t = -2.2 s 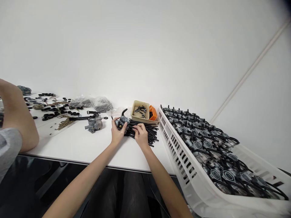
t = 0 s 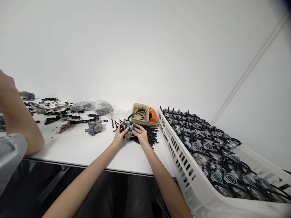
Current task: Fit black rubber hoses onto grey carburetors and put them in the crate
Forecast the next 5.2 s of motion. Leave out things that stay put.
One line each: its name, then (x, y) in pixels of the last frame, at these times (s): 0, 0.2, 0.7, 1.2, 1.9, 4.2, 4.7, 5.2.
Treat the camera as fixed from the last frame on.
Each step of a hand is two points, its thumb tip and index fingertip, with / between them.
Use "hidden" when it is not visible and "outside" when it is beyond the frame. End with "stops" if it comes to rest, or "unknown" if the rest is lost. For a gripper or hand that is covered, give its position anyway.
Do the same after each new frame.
grey carburetor with black hoses: (128, 130) (127, 129) (131, 139) (131, 140) (127, 130) (225, 155) stops
left hand: (128, 127)/(126, 121) (126, 125)/(125, 120) (129, 128)/(137, 134) (129, 128)/(138, 136) (122, 123)/(125, 122) (133, 135)/(133, 129) stops
right hand: (132, 131)/(134, 124) (133, 129)/(134, 123) (140, 126)/(137, 124) (140, 128)/(138, 127) (128, 137)/(133, 121) (226, 156)/(216, 141) (224, 155)/(220, 142) (223, 156)/(218, 143)

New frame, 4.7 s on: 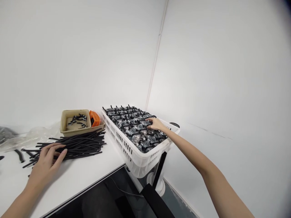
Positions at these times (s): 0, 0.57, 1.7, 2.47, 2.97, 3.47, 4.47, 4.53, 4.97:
left hand: (66, 151)/(65, 146) (68, 151)/(66, 147) (70, 153)/(69, 148) (68, 154)/(68, 149) (69, 152)/(69, 149) (65, 152)/(68, 150) (57, 149)/(55, 156) stops
right hand: (148, 127)/(145, 120) (148, 128)/(144, 121) (150, 128)/(148, 122) (149, 134)/(146, 119) (159, 124)/(159, 116) unknown

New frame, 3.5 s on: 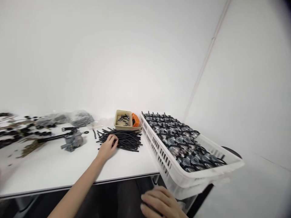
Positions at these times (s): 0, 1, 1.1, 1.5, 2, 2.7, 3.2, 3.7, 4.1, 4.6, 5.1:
grey carburetor: (73, 142) (73, 142) (73, 142) (73, 142) (73, 142) (73, 142) (73, 142) (73, 142) (73, 142) (76, 145) (107, 164)
left hand: (117, 141)/(119, 141) (113, 138)/(111, 143) (112, 137)/(111, 142) (112, 138)/(111, 142) (113, 138)/(112, 142) (114, 139)/(112, 143) (114, 139)/(112, 143) (83, 138)/(78, 136) (68, 146)/(64, 146) (75, 145)/(69, 150) (113, 157)/(108, 160)

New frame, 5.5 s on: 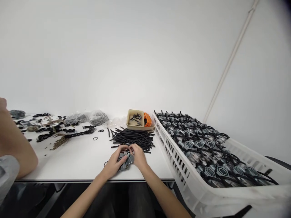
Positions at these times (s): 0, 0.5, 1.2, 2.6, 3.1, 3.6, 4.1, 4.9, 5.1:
grey carburetor: (125, 160) (126, 160) (125, 155) (128, 156) (128, 157) (127, 155) (125, 152) stops
left hand: (127, 154)/(129, 148) (130, 162)/(131, 149) (122, 151)/(124, 143) (91, 128)/(89, 126) (90, 152)/(88, 151) (92, 152)/(90, 153) (99, 128)/(100, 128) (104, 125)/(102, 129) (102, 125)/(101, 129)
right hand: (131, 150)/(129, 151) (132, 149)/(130, 150) (122, 160)/(125, 142) (126, 155)/(127, 145) (126, 154)/(127, 145) (126, 154)/(127, 145) (123, 160)/(124, 146) stops

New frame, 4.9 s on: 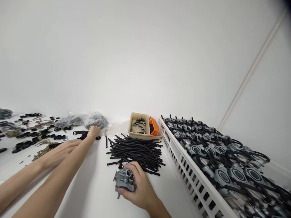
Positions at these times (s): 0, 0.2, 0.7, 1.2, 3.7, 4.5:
grey carburetor: (125, 181) (125, 181) (125, 181) (126, 181) (127, 176) (126, 176)
black rubber O-ring: hidden hidden hidden hidden (97, 151) (95, 141)
left hand: (101, 131)/(98, 135) (98, 130)/(96, 135) (104, 132)/(106, 130) (130, 145)/(130, 142) (132, 155)/(135, 157) (103, 144)/(104, 141)
right hand: (121, 194)/(124, 166) (121, 194)/(124, 166) (121, 191)/(124, 166) (121, 190)/(126, 164) (137, 160)/(132, 160) (137, 161)/(132, 158)

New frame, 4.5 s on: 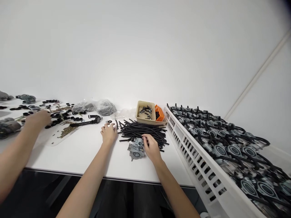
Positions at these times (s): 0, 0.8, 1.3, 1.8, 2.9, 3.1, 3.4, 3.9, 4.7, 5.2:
black rubber O-ring: (109, 122) (109, 119) (108, 119) (107, 120) (113, 119) (114, 121) (116, 121) (125, 126) (139, 136) hidden
left hand: (115, 126)/(115, 124) (106, 118)/(105, 118) (99, 117)/(108, 114) (95, 117)/(107, 115) (114, 119)/(111, 116) (112, 118)/(113, 117) (114, 118)/(113, 115) (124, 122)/(123, 120) (127, 126)/(130, 124) (138, 138)/(141, 133)

